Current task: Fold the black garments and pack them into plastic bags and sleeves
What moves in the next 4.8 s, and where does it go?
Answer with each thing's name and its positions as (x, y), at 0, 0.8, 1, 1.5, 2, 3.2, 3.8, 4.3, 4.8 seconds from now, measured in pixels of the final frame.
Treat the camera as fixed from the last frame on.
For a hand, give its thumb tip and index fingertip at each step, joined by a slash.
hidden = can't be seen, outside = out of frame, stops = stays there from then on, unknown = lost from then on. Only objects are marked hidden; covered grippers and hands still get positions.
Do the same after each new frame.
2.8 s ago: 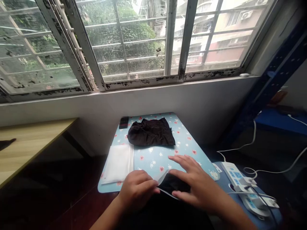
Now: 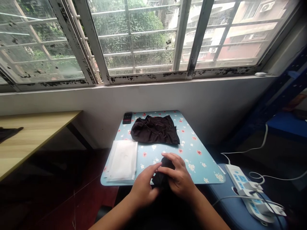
black fabric balaclava: (164, 172) (159, 164) (160, 165) (160, 164) (175, 165) (154, 140) (154, 135) (154, 133) (154, 131)
left hand: (160, 187)/(161, 163) (139, 155)/(135, 149) (136, 157)/(130, 149) (151, 166)/(155, 159) (165, 166)/(165, 147) (140, 119)/(142, 113) (134, 139)/(138, 132) (136, 124)/(135, 127) (137, 117)/(135, 119)
right hand: (170, 173)/(159, 168) (178, 163)/(175, 159) (179, 163)/(181, 161) (173, 171)/(168, 166) (188, 147)/(183, 146) (175, 159)/(173, 154) (171, 137)/(170, 128) (175, 125)/(177, 127) (158, 123)/(164, 127)

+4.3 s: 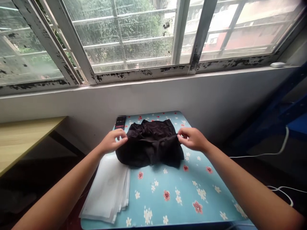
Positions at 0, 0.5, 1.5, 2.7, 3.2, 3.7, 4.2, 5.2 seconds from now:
black fabric balaclava: (151, 148) (152, 141) (151, 136) (150, 132) (152, 132) (152, 131) (152, 133) (154, 135)
left hand: (127, 138)/(126, 140) (130, 124)/(129, 126) (142, 144)/(141, 136) (127, 138)/(129, 134) (128, 142)/(132, 137) (130, 138)/(132, 135) (130, 139)/(133, 138) (126, 136)/(129, 135)
right hand: (178, 137)/(179, 138) (156, 132)/(163, 136) (174, 147)/(167, 142) (172, 142)/(171, 140) (176, 138)/(173, 136) (177, 136)/(174, 135) (176, 138)/(173, 136) (187, 138)/(184, 135)

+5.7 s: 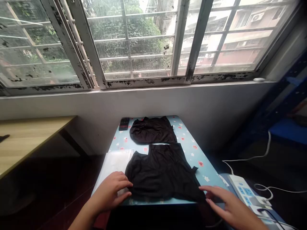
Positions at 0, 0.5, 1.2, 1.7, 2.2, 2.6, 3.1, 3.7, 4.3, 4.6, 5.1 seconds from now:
black fabric balaclava: (162, 175) (162, 175) (163, 174) (163, 184) (160, 183) (172, 185) (177, 183) (179, 183) (163, 182) (162, 181) (159, 183)
left hand: (130, 192)/(134, 189) (135, 151)/(134, 153) (135, 154)/(135, 154) (125, 181)/(129, 174) (128, 172)/(125, 172) (136, 173)/(142, 164) (160, 191)/(156, 176) (172, 194)/(175, 176) (147, 157)/(151, 156) (148, 171)/(156, 158) (149, 189)/(149, 191)
right hand: (208, 199)/(199, 190) (184, 149)/(179, 144) (180, 144)/(180, 146) (205, 193)/(204, 190) (181, 182)/(186, 171) (193, 175)/(192, 169) (195, 173)/(194, 164) (194, 171)/(195, 163) (133, 219)/(129, 208) (152, 195)/(152, 187) (167, 203)/(167, 196)

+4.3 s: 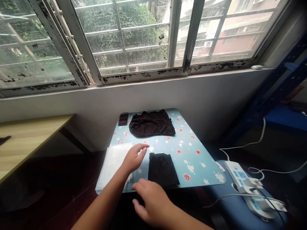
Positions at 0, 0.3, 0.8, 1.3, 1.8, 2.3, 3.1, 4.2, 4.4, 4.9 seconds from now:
black fabric balaclava: (162, 170) (161, 169) (158, 171) (157, 169) (157, 168) (158, 169) (161, 180) (156, 170) (157, 170) (158, 169)
frosted plastic bag with logo: (113, 165) (113, 165) (113, 165) (113, 165) (113, 165) (112, 164) (153, 148) (147, 146) stops
left hand: (146, 148)/(150, 147) (148, 161)/(155, 149) (149, 177)/(150, 179) (144, 178)/(149, 162) (123, 170)/(122, 164) (118, 167)/(120, 169) (143, 156)/(149, 151) (148, 154)/(152, 152) (152, 156)/(153, 154) (146, 158)/(150, 156)
right hand: (136, 202)/(132, 194) (152, 182)/(152, 175) (166, 187)/(166, 182) (170, 184)/(165, 185) (173, 190)/(166, 184) (159, 156)/(157, 151) (155, 164)/(155, 161) (155, 155)/(157, 149) (155, 154)/(159, 151) (165, 151)/(166, 145)

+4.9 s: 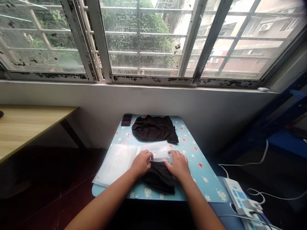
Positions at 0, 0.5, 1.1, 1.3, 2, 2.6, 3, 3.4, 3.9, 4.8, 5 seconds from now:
black fabric balaclava: (160, 176) (160, 181) (158, 170) (159, 169) (162, 164) (164, 161) (164, 169) (166, 173) (173, 179) hidden hidden
frosted plastic bag with logo: (155, 152) (159, 158) (162, 159) (160, 158) (162, 156) (161, 158) (161, 167) (166, 171) (180, 179) (201, 156) (201, 156)
left hand: (147, 163)/(153, 162) (157, 168)/(157, 169) (164, 160)/(168, 154) (164, 156)/(168, 151) (161, 159)/(166, 155) (150, 169)/(148, 172) (153, 179)/(156, 182) (143, 174)/(149, 178) (157, 162)/(159, 162) (137, 139)/(139, 136) (137, 137)/(138, 137)
right hand: (168, 159)/(169, 153) (165, 200)/(158, 179) (165, 177)/(158, 164) (160, 163)/(156, 155) (159, 180)/(157, 164) (155, 177)/(152, 174) (166, 182)/(160, 180) (191, 183)/(188, 180) (177, 198)/(172, 181) (178, 142)/(177, 141) (179, 138)/(178, 141)

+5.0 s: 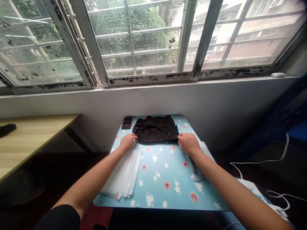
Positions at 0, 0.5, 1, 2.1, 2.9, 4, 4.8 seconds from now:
black fabric balaclava: (155, 130) (156, 143) (161, 173) (162, 179) (171, 180) (153, 183) (155, 182)
left hand: (137, 140)/(139, 141) (126, 148)/(127, 149) (129, 151)/(129, 150) (124, 176)/(127, 175) (144, 174)/(149, 168) (143, 159)/(148, 155) (143, 187)/(148, 167)
right hand: (181, 139)/(181, 142) (192, 157)/(190, 158) (182, 152)/(178, 150) (204, 186)/(202, 184) (187, 178)/(187, 178) (156, 181)/(159, 168) (164, 198)/(163, 200)

